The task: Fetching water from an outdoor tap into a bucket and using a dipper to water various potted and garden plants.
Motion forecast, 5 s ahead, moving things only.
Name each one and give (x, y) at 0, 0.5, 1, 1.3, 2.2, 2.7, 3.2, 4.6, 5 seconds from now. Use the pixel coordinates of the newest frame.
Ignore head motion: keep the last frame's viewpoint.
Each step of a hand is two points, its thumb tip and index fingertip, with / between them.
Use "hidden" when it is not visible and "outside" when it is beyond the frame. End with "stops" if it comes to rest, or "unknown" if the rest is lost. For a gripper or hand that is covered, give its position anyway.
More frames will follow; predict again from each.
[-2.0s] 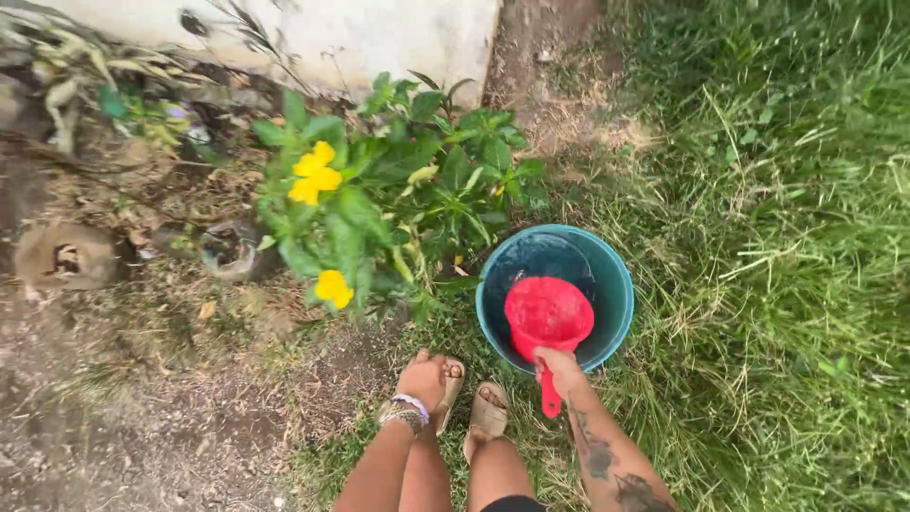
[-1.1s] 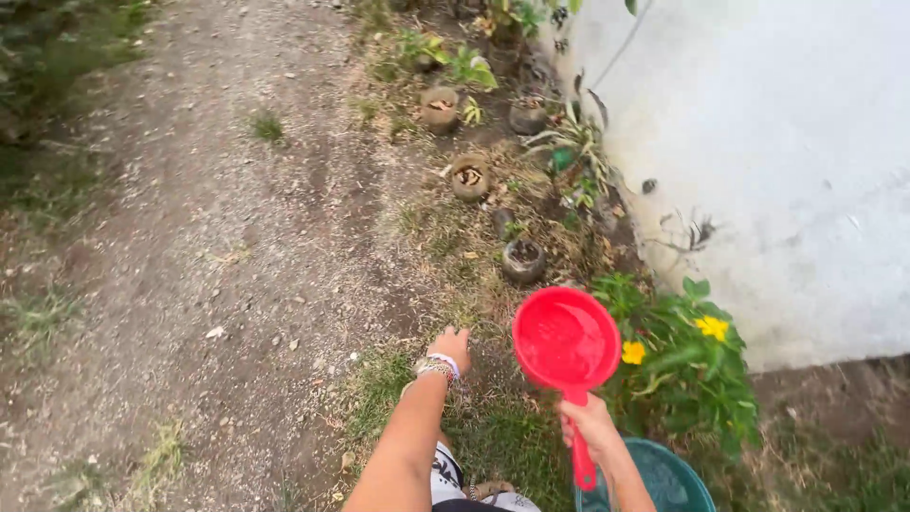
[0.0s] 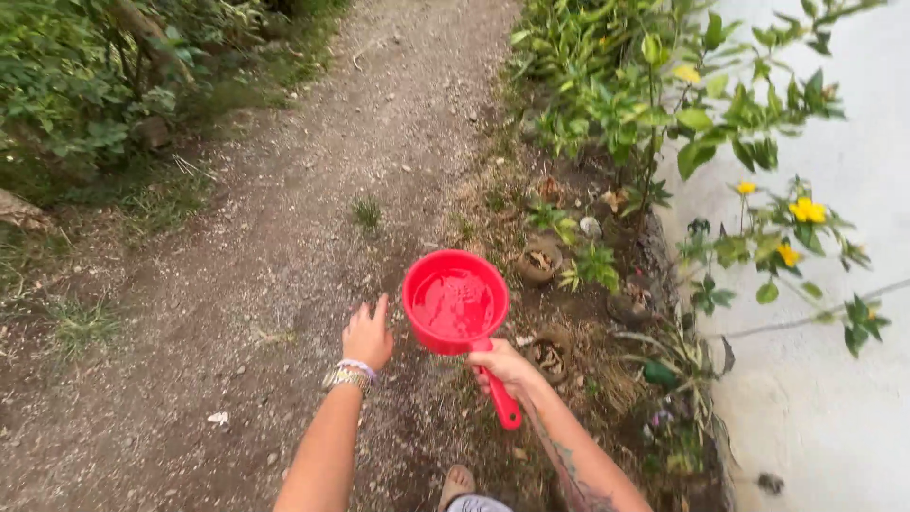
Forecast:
red plastic water dipper: (458, 307) (429, 197) (419, 114) (434, 73) outside outside outside outside outside
left hand: (387, 333)/(382, 292) (353, 236)/(349, 208) (372, 126)/(375, 99) (378, 85)/(380, 61) (414, 6)/outside outside outside outside outside
right hand: (467, 358)/(473, 355) (435, 238)/(439, 236) (423, 143)/(427, 143) (438, 99)/(440, 98) (447, 14)/(448, 15) outside outside outside outside

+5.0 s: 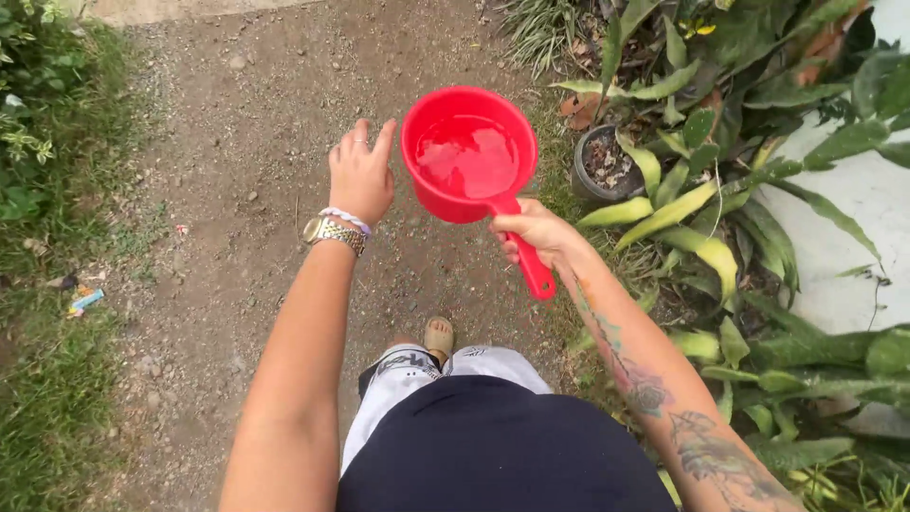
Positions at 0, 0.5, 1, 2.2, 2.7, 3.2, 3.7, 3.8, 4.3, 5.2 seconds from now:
red plastic water dipper: (471, 162) outside outside outside outside outside outside outside outside outside
left hand: (380, 165)/(389, 118) outside outside outside outside outside outside outside outside outside
right hand: (490, 221)/(495, 221) outside outside outside outside outside outside outside outside outside

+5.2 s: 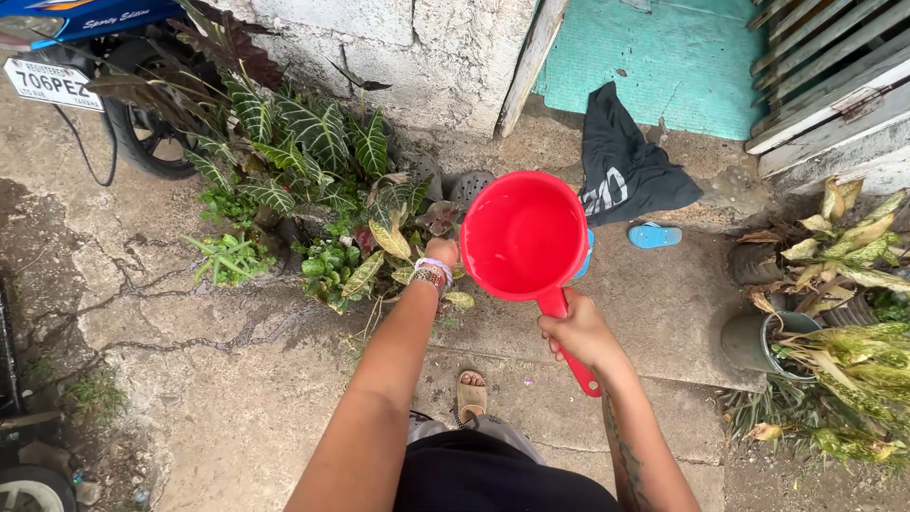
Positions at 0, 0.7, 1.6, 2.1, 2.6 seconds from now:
red plastic water dipper: (526, 245) (513, 247) (487, 233) (494, 222) (453, 200)
left hand: (455, 238)/(456, 248) (446, 234)/(443, 249) (427, 232)/(429, 246) (430, 229)/(416, 227) (324, 242)/(316, 243)
right hand: (540, 322)/(542, 311) (533, 323)/(535, 312) (515, 309)/(517, 297) (524, 298)/(523, 286) (488, 266)/(483, 253)

